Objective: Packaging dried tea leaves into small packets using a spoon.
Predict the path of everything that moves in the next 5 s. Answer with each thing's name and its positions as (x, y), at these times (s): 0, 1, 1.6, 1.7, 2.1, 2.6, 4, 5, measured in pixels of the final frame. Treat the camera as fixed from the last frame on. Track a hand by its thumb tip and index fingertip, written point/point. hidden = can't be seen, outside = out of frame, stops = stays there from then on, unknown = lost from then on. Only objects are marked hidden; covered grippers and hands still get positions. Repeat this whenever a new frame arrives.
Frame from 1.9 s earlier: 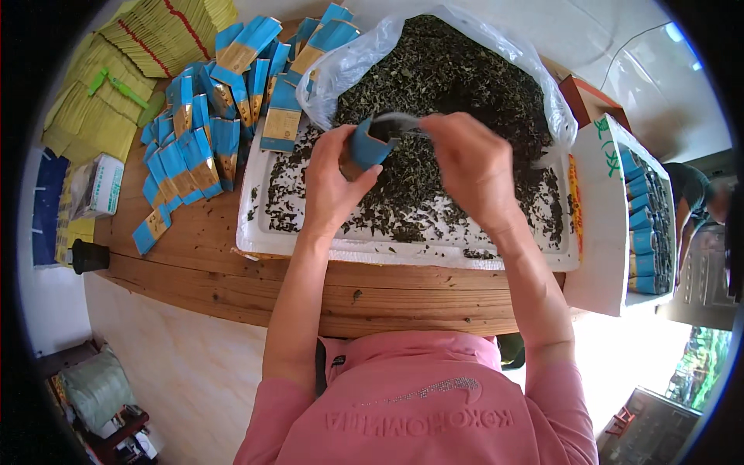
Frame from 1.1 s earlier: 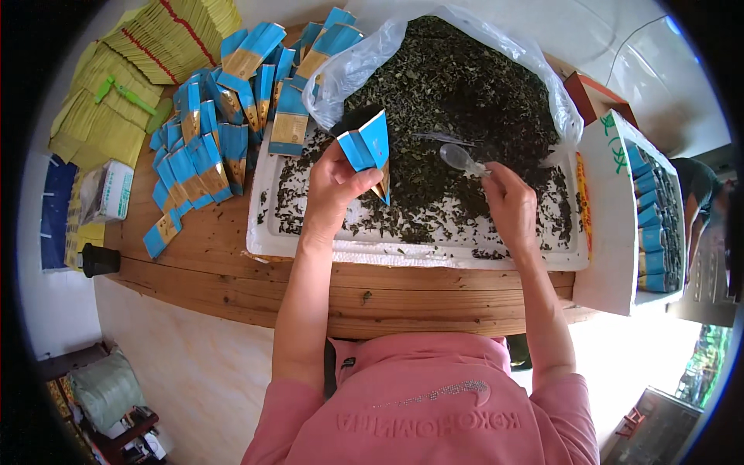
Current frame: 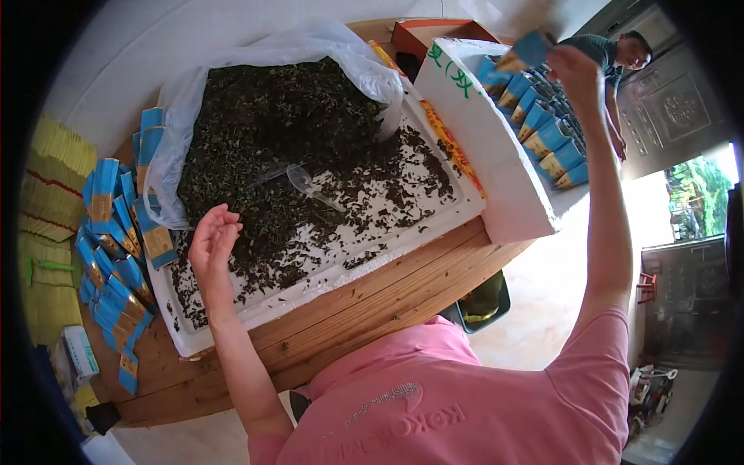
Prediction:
clear plastic spoon: (312, 188) hidden (322, 169) (322, 168) (322, 175) (319, 165) (270, 252) (295, 271)
blue and gold packet: (129, 366) (129, 366) (129, 366) (128, 366) (140, 368) (123, 348) (236, 267) (213, 261)
left hand: (228, 225)/(226, 205) (219, 223)/(211, 211) (126, 367)/(122, 394) (121, 362)/(118, 394) (131, 358)/(119, 384) (129, 348)/(100, 344) (244, 284)/(220, 247) (230, 273)/(201, 245)
right hand: (547, 53)/(543, 47) (398, 158)/(394, 149) (347, 173)/(352, 171) (347, 172)/(352, 170) (349, 176)/(353, 173) (350, 172)/(344, 165) (288, 248)/(282, 248) (319, 245)/(320, 247)

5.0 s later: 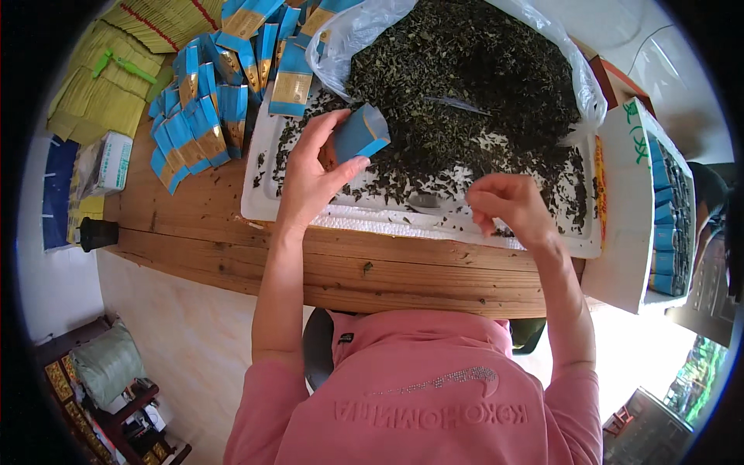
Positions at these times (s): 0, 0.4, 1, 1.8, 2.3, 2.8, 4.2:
clear plastic spoon: (439, 201) (451, 122) (415, 141) (441, 116) (441, 116) (467, 96) (413, 103)
blue and gold packet: (355, 138) (362, 135) (375, 148) (350, 127) (365, 138) stops
left hand: (366, 161)/(352, 115) (370, 157)/(351, 111) (382, 172)/(370, 116) (364, 149)/(340, 107) (379, 163)/(357, 108) stops
right hand: (474, 194)/(470, 195) (473, 115)/(468, 123) (437, 154)/(430, 150) (461, 110)/(454, 116) (471, 127)/(466, 122) (500, 120)/(494, 112) (455, 123)/(444, 109)

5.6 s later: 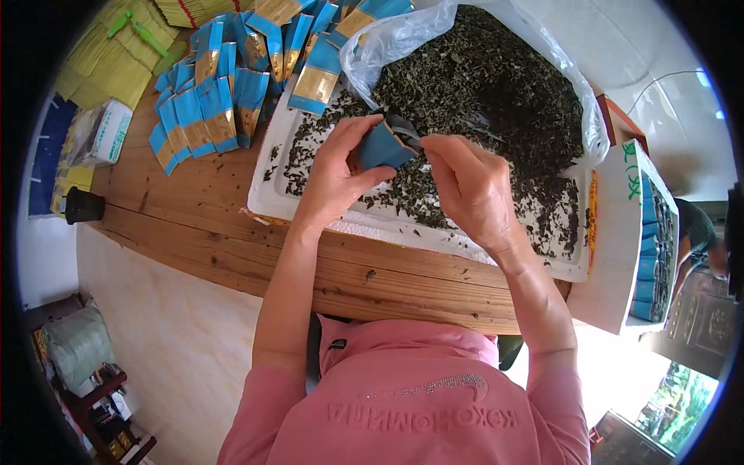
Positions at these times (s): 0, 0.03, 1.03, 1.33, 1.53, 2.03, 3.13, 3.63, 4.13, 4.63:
clear plastic spoon: (408, 131) (406, 131) (414, 122) (480, 161) (482, 153) (467, 128) (498, 170) stops
blue and gold packet: (381, 148) (379, 147) (364, 154) (358, 143) (373, 146) (393, 157) (473, 146) (668, 180) (638, 246) (634, 245)
left hand: (392, 173)/(383, 120) (392, 173)/(383, 119) (376, 177)/(355, 127) (374, 169)/(358, 119) (377, 165)/(369, 125) (403, 184)/(394, 135) (474, 184)/(461, 128) (451, 172)/(437, 126) (437, 164)/(429, 137) (430, 161)/(424, 136)
right hand: (438, 150)/(432, 139) (434, 153)/(427, 141) (460, 154)/(449, 136) (512, 173)/(507, 163) (519, 175)/(512, 160) (510, 145)/(503, 133) (500, 148)/(500, 142) (692, 206)/(690, 199) (652, 228)/(650, 230) (647, 229)/(644, 230)

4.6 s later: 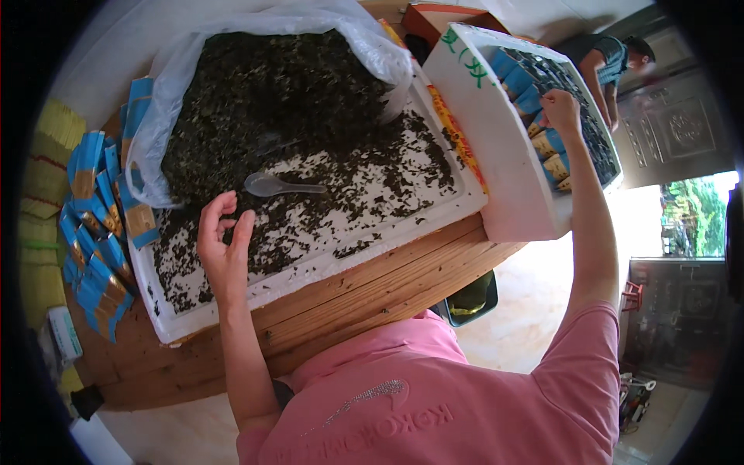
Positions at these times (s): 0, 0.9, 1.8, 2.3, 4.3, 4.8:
clear plastic spoon: (281, 186) (271, 197) (292, 167) (285, 149) (231, 129) (252, 140)
blue and gold packet: hidden hidden (84, 253) (119, 240) (199, 203) (198, 201)
left hand: (247, 213)/(233, 194) (192, 234)/(173, 222) (85, 227)/(75, 243) (140, 251)/(111, 230) (223, 217)/(184, 200) (219, 215)/(177, 197)
right hand: (543, 99)/(541, 102) (345, 173)/(344, 160) (347, 157)/(343, 146) (340, 139)/(336, 133) (289, 108)/(283, 102) (283, 116)/(278, 119)

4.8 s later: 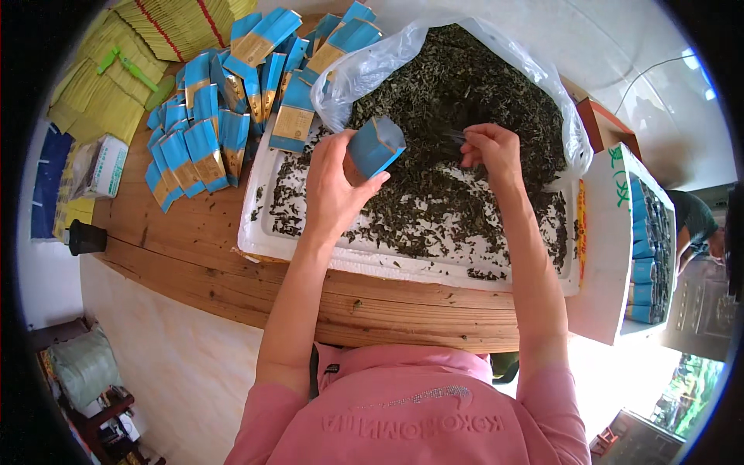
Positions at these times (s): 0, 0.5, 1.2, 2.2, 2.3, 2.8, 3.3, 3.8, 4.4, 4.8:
clear plastic spoon: (456, 137) (450, 135) (402, 146) (450, 124) (454, 119) (407, 118) (468, 125) (452, 126) (396, 135) (400, 134)
right hand: (472, 132)/(465, 131) (466, 132)/(459, 131) (437, 159)/(417, 147) (473, 124)/(464, 120) (477, 120)/(467, 116) (450, 144)/(432, 132) (494, 128)/(491, 120) (471, 124)/(464, 123) (437, 152)/(420, 143) (449, 158)/(429, 143)

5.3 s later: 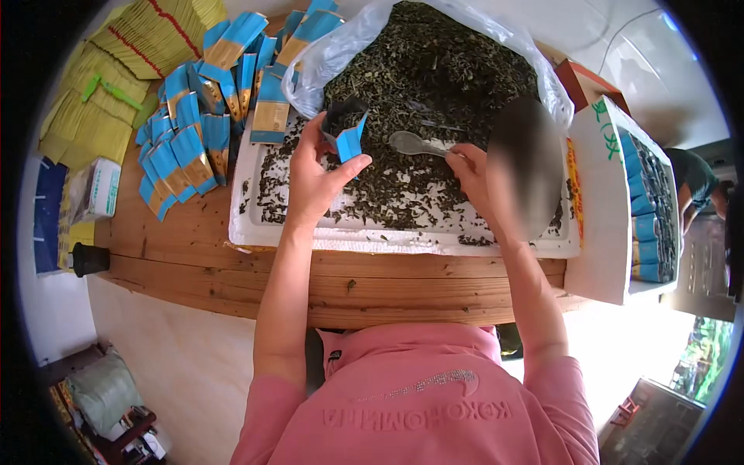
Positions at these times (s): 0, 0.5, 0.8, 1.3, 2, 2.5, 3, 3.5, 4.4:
clear plastic spoon: (422, 146) (426, 146) (428, 146) (433, 145) (433, 145) (433, 145) (433, 145) (429, 145) (429, 125)
blue and gold packet: (346, 136) (410, 156) (437, 166) (671, 162) (631, 224) (631, 219) hidden hidden hidden
blue and gold packet: (231, 45) (231, 45) (231, 45) (231, 45) (231, 45) (231, 45) (231, 45) (231, 45) (285, 92)
left hand: (368, 158)/(338, 115) (414, 181)/(411, 137) (426, 180)/(429, 131) (403, 159)/(406, 125) (402, 171)/(407, 139) (404, 175)/(411, 143) (373, 146)/(371, 128) (202, 124)/(182, 120) (303, 114)/(274, 77)
right hand: (456, 158)/(455, 153) (456, 133)/(444, 108) (479, 148)/(480, 139) (689, 180)/(689, 175) (639, 211)/(639, 211) (645, 209)/(648, 206) (486, 155)/(481, 146) (466, 150)/(460, 141) (460, 146)/(457, 142)

